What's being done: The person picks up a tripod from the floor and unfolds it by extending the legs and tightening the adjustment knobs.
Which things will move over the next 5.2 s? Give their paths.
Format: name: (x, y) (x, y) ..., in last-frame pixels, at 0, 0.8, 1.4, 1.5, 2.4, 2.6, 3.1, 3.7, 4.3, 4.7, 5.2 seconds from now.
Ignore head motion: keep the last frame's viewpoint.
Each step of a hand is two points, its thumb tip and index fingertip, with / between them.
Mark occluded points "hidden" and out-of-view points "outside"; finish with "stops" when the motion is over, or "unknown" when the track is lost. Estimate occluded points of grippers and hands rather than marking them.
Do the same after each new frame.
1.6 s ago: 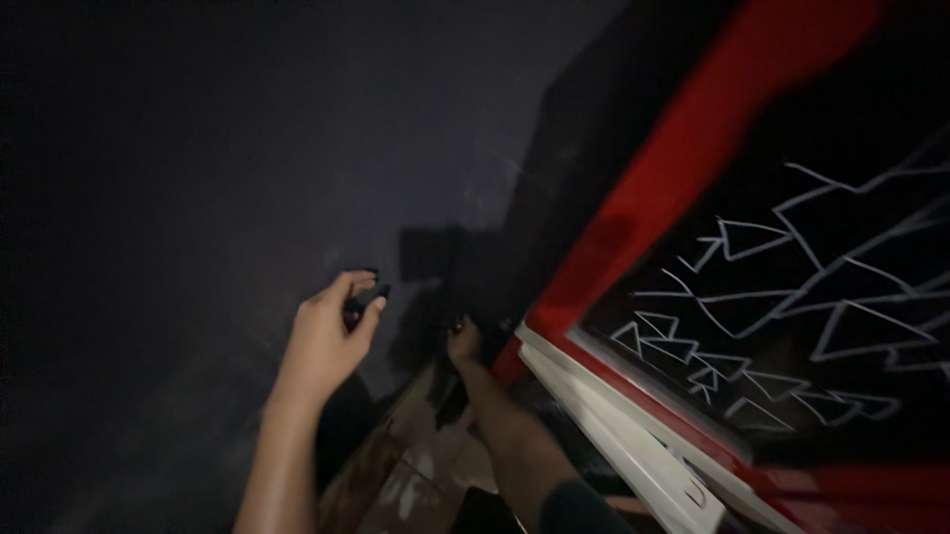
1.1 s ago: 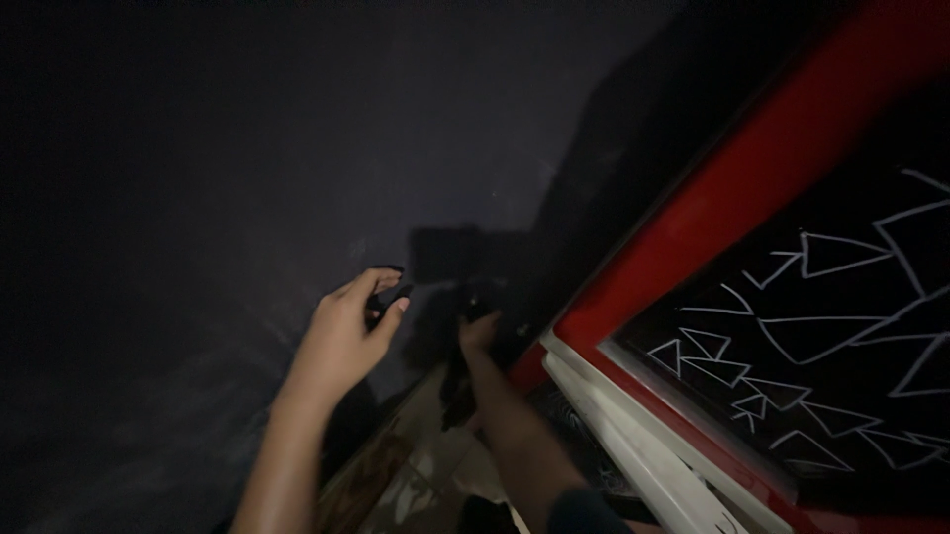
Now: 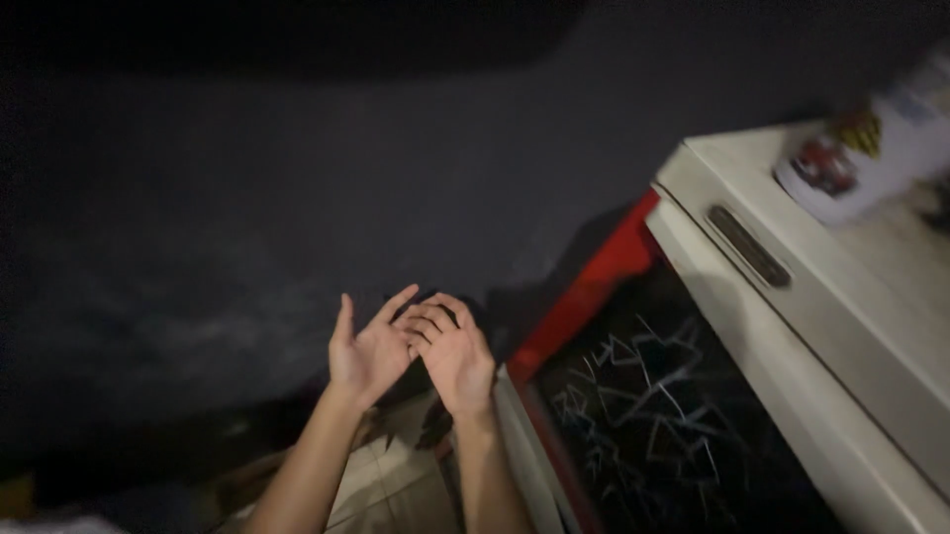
left hand: (341, 290)/(419, 285) outside outside outside outside outside outside outside outside outside outside
right hand: (472, 316)/(435, 297) outside outside outside outside outside outside outside outside outside outside

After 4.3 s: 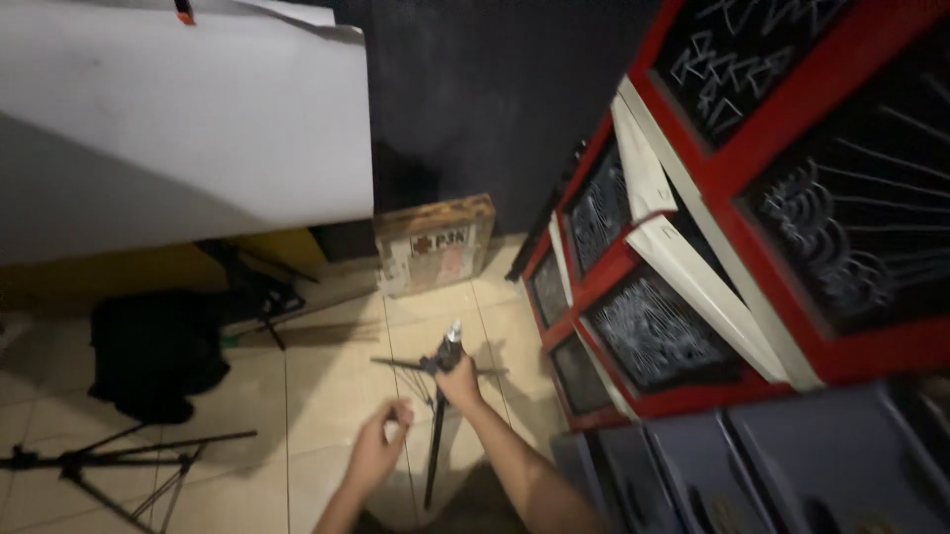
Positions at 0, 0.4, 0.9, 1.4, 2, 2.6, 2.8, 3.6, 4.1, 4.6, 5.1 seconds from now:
black tripod with knobs and silver tip: (442, 365) (447, 377) (469, 389) (459, 381) (432, 381) (389, 477) (382, 518) outside (341, 501) (317, 522) outside
left hand: (410, 414)/(410, 401) (456, 411)/(435, 356) (460, 397)/(447, 368) (443, 381)/(437, 376) (403, 411)/(397, 371) outside/(337, 479) outside/(319, 524) outside (240, 471)/(251, 483) outside/(205, 511) outside
right hand: (427, 362)/(437, 354) (425, 365)/(439, 359) (461, 361)/(464, 366) (440, 364)/(447, 376) (396, 365)/(412, 377) outside outside outside outside outside outside

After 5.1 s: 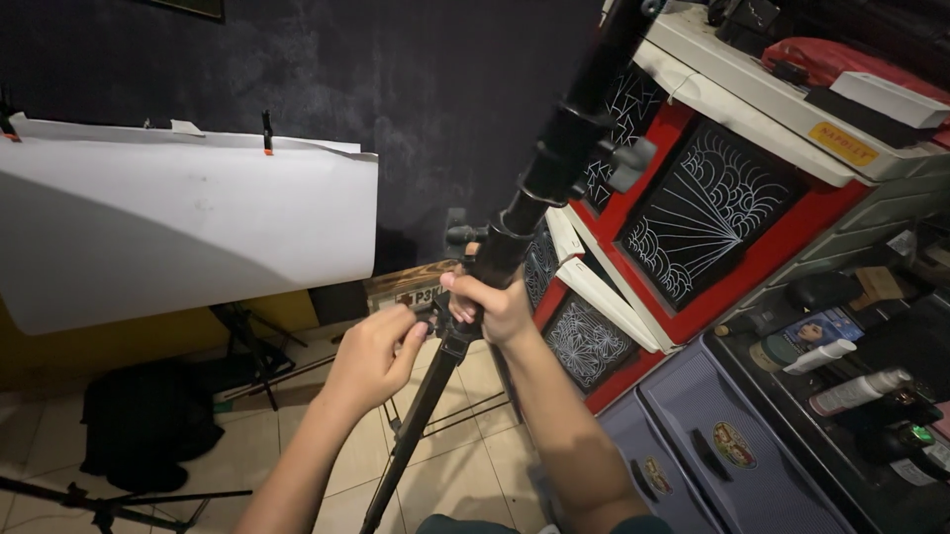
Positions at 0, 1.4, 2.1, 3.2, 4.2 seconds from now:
left hand: (421, 329)/(419, 331) (461, 403)/(416, 302) (465, 376)/(453, 359) (443, 396)/(420, 309) (449, 412)/(453, 337)
right hand: (449, 281)/(470, 277) (454, 285)/(470, 271) (456, 286)/(473, 271) (463, 291)/(476, 285) (468, 273)/(487, 266)

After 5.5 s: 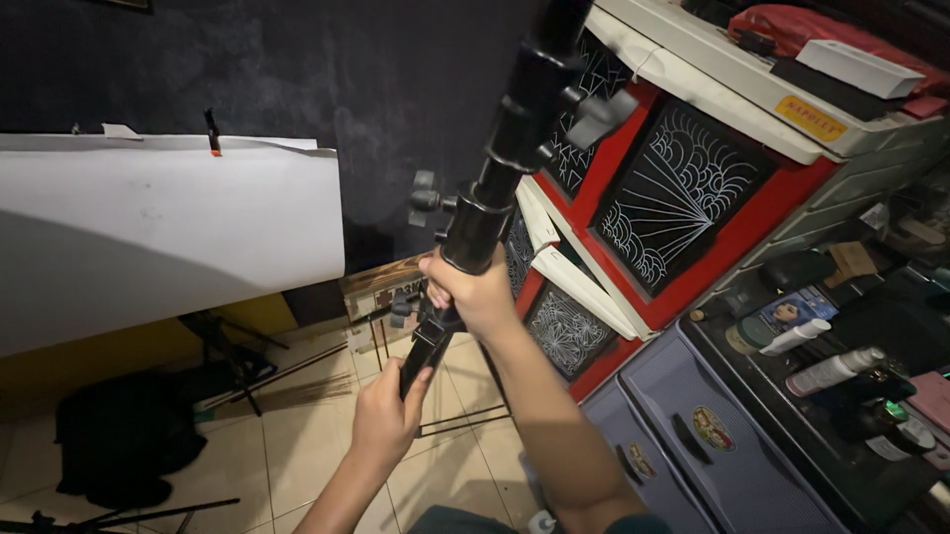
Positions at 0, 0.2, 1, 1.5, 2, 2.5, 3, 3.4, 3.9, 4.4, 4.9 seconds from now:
black tripod with knobs and silver tip: (439, 323) (437, 304) (407, 292) (406, 289) (406, 296) (421, 325) (428, 336) (430, 343) (426, 350) stops
left hand: (427, 371)/(412, 377) (416, 364)/(400, 368) (381, 352)/(395, 326) (383, 331)/(387, 346) (397, 322)/(390, 317) (417, 345)/(409, 339) (428, 357)/(416, 349) (426, 360)/(417, 351) (424, 365)/(418, 365) (428, 373)/(415, 371) (416, 376)/(406, 384)
right hand: (421, 260)/(439, 274) (456, 293)/(442, 263) (478, 384)/(419, 315) (472, 376)/(413, 320) (444, 347)/(418, 311) (440, 348)/(435, 340) (447, 347)/(437, 343) (450, 357)/(438, 347) (448, 360)/(435, 352) (447, 368)/(436, 353) (451, 382)/(428, 354)

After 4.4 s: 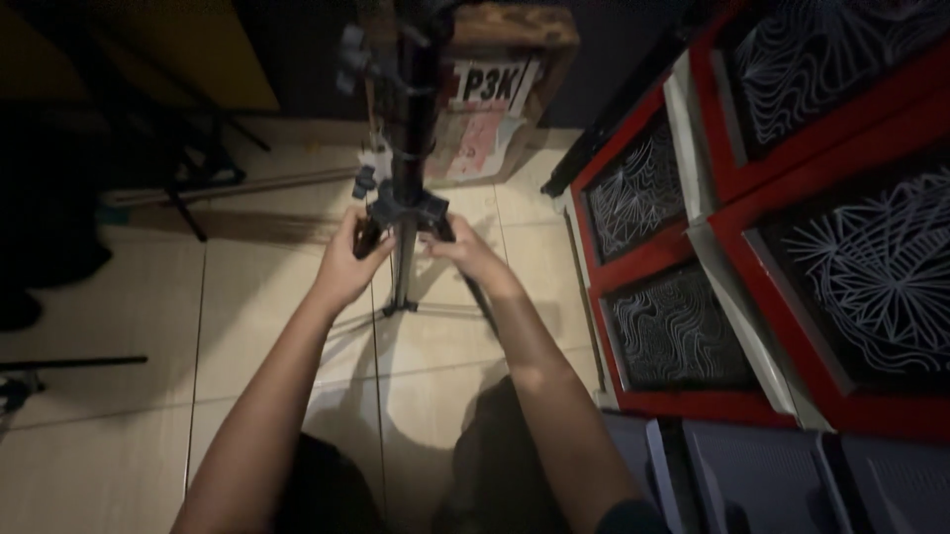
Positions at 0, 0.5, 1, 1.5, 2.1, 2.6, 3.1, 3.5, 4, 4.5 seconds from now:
black tripod with knobs and silver tip: (405, 208) (401, 210) (386, 215) (386, 208) (407, 235) (412, 243) (402, 221) (384, 207) (391, 207) (390, 237)
left hand: (395, 242)/(377, 232) (374, 240)/(359, 247) (355, 233)/(343, 233) (394, 267)/(311, 230) (406, 283)/(344, 249) (405, 287)/(358, 253) (396, 265)/(411, 259) (386, 263)/(403, 258) (405, 263)/(403, 256) (405, 282)/(398, 273)
right hand: (431, 246)/(422, 217) (429, 267)/(410, 214) (404, 261)/(393, 230) (391, 278)/(395, 230) (404, 296)/(399, 260) (412, 297)/(409, 268) (400, 322)/(421, 287) (402, 311)/(410, 329) (418, 308)/(421, 329) (442, 279)/(480, 223)

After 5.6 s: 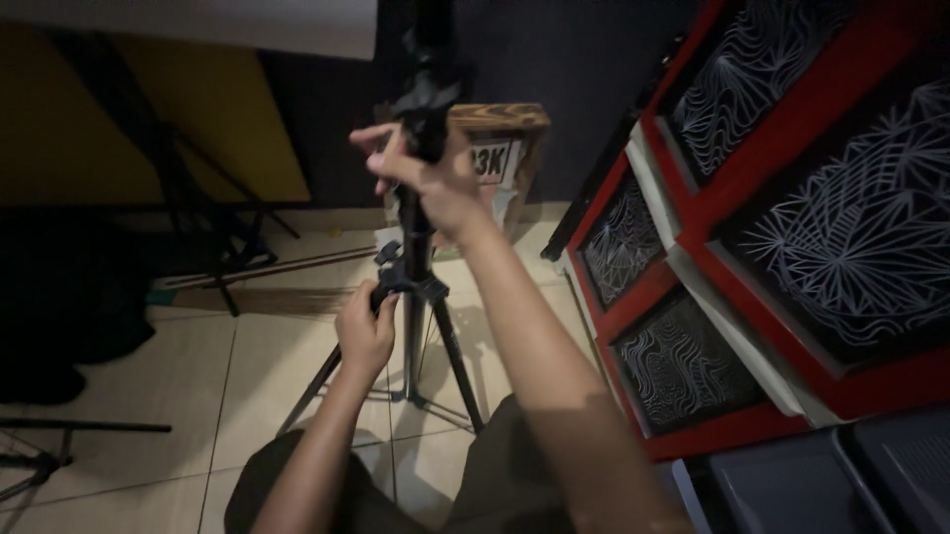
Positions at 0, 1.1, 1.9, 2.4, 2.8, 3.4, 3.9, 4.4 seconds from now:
black tripod with knobs and silver tip: (414, 282) (444, 286) (480, 263) (501, 247) (524, 260) (529, 262) stops
left hand: (395, 294)/(385, 296) (414, 313)/(398, 299) (429, 330)/(439, 260) (464, 306)/(453, 257) (453, 360)/(434, 218) (464, 344)/(458, 232) (461, 339)/(464, 231) (463, 329)/(463, 227)
right hand: (375, 159)/(389, 170) (525, 192)/(533, 193) (625, 182)/(627, 175) (499, 251)/(542, 190) (554, 235)/(542, 231) (547, 254)/(543, 239) (729, 218)/(705, 157) (695, 124)/(708, 138)

